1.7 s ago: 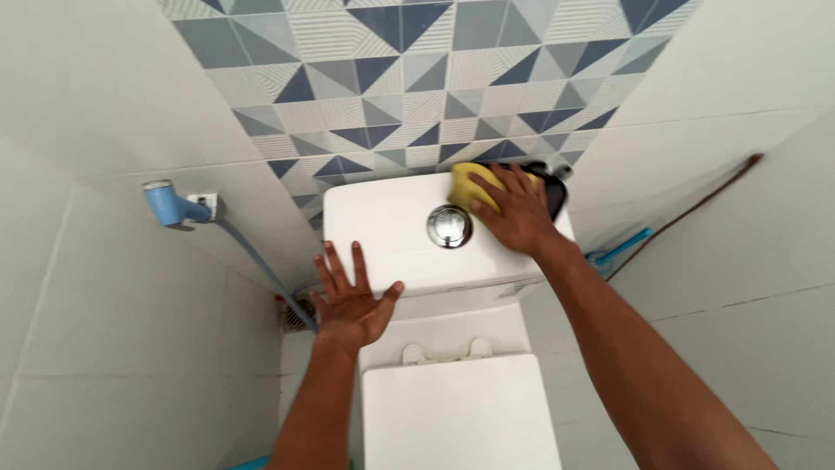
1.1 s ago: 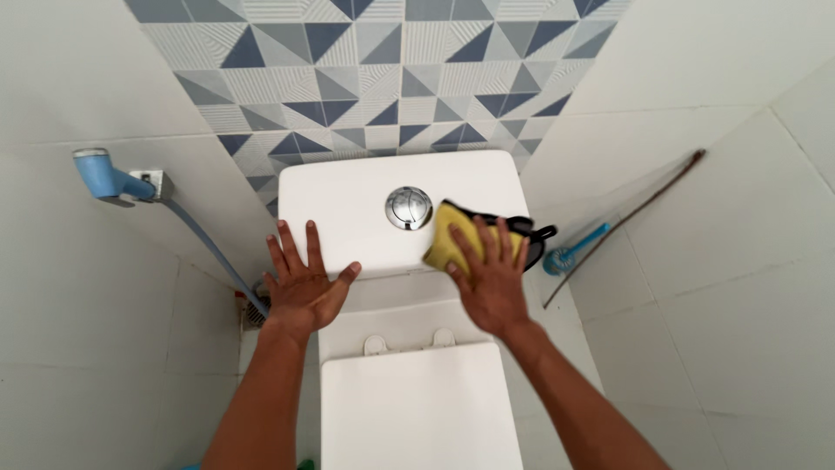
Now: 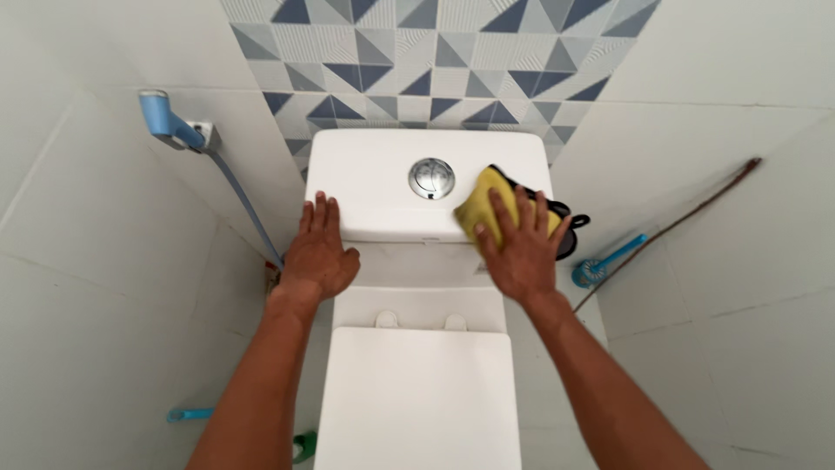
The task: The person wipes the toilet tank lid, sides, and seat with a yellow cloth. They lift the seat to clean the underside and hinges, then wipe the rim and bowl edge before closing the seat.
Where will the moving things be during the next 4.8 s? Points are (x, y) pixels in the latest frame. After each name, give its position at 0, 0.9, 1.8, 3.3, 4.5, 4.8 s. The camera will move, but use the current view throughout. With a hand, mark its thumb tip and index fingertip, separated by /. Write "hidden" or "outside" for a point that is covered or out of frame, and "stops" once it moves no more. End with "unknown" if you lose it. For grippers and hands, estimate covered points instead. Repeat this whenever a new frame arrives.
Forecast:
yellow cloth with black trim: (509, 211) (461, 234) (402, 225) (485, 166) (354, 220) (365, 258)
left hand: (348, 252)/(329, 201) (342, 260)/(332, 202) (363, 232)/(311, 194) (521, 171)/(496, 137) (371, 221)/(317, 212) (356, 257)/(329, 262)
right hand: (481, 227)/(496, 192) (435, 267)/(431, 230) (401, 207)/(393, 183) (521, 188)/(546, 146) (517, 189)/(534, 158) (518, 189)/(530, 162)

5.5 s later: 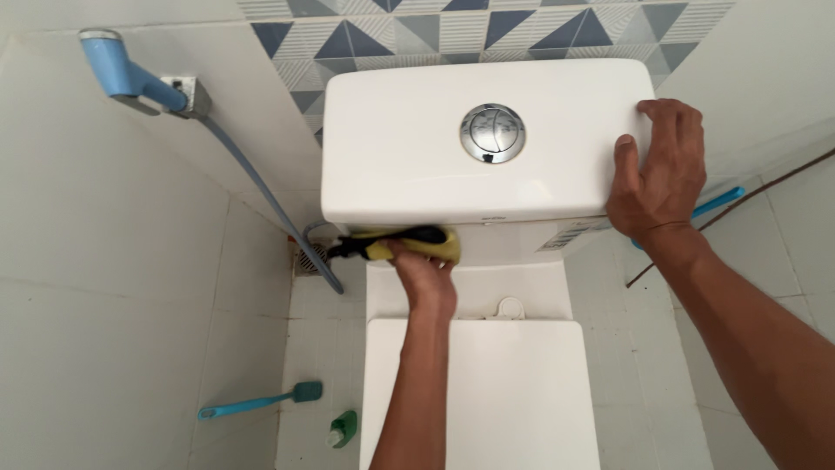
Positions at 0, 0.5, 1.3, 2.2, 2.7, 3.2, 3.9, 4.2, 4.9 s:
yellow cloth with black trim: (402, 244) (402, 253) (465, 233) (535, 239) (524, 255) (524, 242) (554, 185) (585, 110) (403, 97)
left hand: (387, 238)/(393, 230) (388, 247)/(397, 235) (442, 232)/(442, 225) (517, 238)/(518, 227) (507, 252)/(521, 235) (513, 240)/(515, 220) (605, 201)/(556, 160) (633, 137)/(604, 85) (447, 94)/(378, 70)
right hand: (626, 145)/(642, 115) (630, 145)/(642, 118) (626, 144)/(641, 114) (605, 143)/(629, 98) (614, 142)/(634, 100) (613, 139)/(632, 101) (651, 150)/(660, 93) (655, 133)/(659, 101) (638, 143)/(658, 102)

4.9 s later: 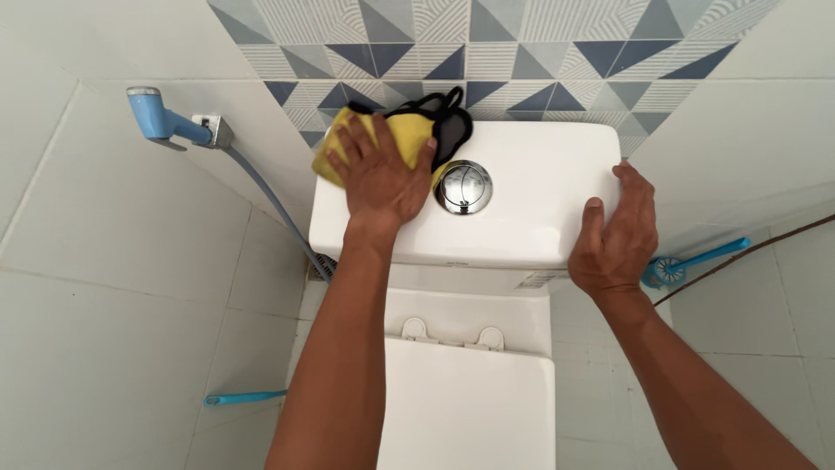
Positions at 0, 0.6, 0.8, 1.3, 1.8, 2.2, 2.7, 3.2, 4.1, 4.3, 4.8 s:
yellow cloth with black trim: (391, 141) (355, 183) (347, 197) (351, 199) (344, 216) (357, 238) (344, 200) (355, 226) (375, 319) (365, 333) (359, 238)
left hand: (429, 142)/(372, 115) (355, 190)/(309, 167) (347, 206)/(306, 182) (346, 204)/(315, 181) (329, 218)/(354, 214) (350, 230)/(362, 219) (334, 193)/(353, 178) (344, 220)/(359, 205) (362, 311)/(372, 303) (352, 323)/(367, 319) (337, 227)/(358, 212)
right hand: (597, 203)/(619, 168) (605, 206)/(617, 180) (609, 207)/(618, 178) (416, 209)/(427, 172) (385, 211)/(407, 167) (384, 212)/(406, 167) (384, 212)/(403, 168) (386, 211)/(405, 165) (382, 209)/(401, 162) (386, 206)/(404, 162) (389, 207)/(405, 166)

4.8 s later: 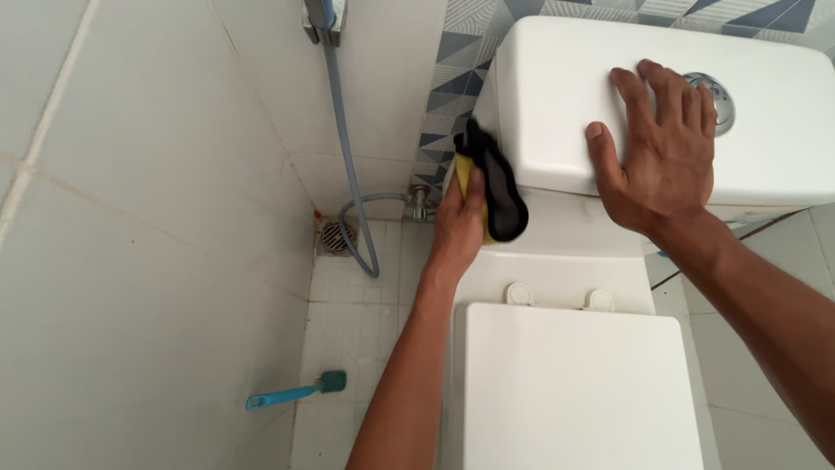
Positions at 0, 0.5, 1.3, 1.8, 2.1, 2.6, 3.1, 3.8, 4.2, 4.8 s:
yellow cloth with black trim: (489, 185) (444, 340) (471, 382) (476, 388) (449, 343) (467, 424) (468, 353) (453, 363) (583, 377) outside
left hand: (474, 170)/(478, 156) (437, 337)/(444, 335) (464, 378)/(440, 369) (491, 397)/(449, 376) (446, 334)/(436, 334) (463, 421)/(440, 412) (477, 354)/(442, 336) (460, 376)/(439, 368) (516, 367)/(548, 349) (650, 236)/(617, 229)
right hand: (595, 134)/(622, 80) (595, 128)/(624, 81) (597, 132)/(620, 90) (604, 139)/(623, 97) (610, 146)/(625, 101) (610, 146)/(624, 102) (608, 128)/(624, 88) (564, 241)/(582, 178) (680, 346)/(605, 339) outside

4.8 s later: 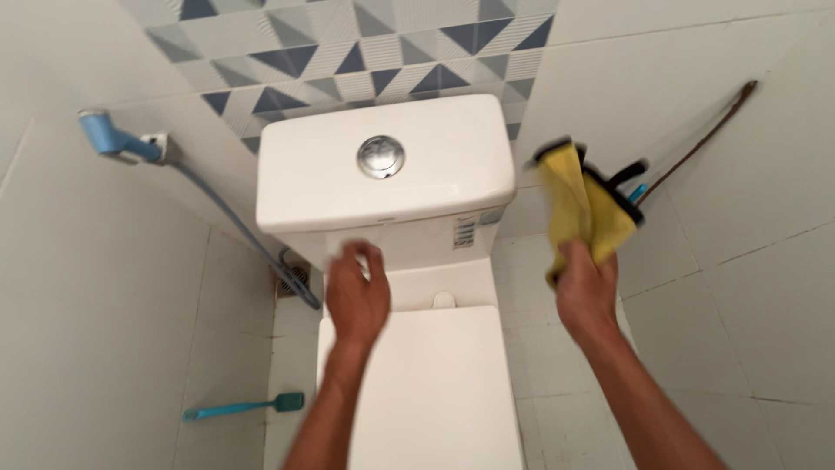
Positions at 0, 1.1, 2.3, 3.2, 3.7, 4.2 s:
yellow cloth with black trim: (586, 206) (459, 136) (487, 225) (489, 244) (490, 317) (489, 299)
left hand: (374, 254)/(370, 251) (381, 146)/(360, 117) (391, 151)/(369, 119) stops
right hand: (569, 249)/(565, 247) (431, 179)/(417, 139) (493, 216)/(477, 223) (492, 225)/(480, 237) (495, 305)/(481, 324) (492, 301)/(481, 306)

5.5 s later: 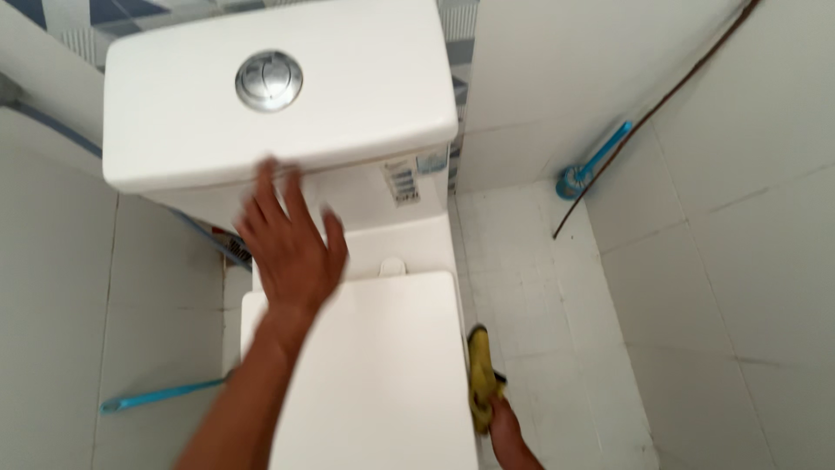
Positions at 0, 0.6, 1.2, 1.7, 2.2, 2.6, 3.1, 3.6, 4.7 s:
yellow cloth with black trim: (483, 379) (472, 340) outside (448, 385) outside (430, 327) (382, 378) (405, 283) (396, 346)
left hand: (326, 220)/(294, 176) outside/(294, 403) outside/(291, 408) outside/(288, 414) outside/(272, 419) outside/(275, 419) outside/(274, 418) outside/(278, 418) outside/(279, 413)
right hand: (494, 379)/(477, 379) (470, 345)/(463, 351) outside (430, 425)/(426, 375) outside (415, 367)/(406, 319) (370, 431)/(357, 373) (372, 307)/(386, 265) (357, 362)/(383, 323)

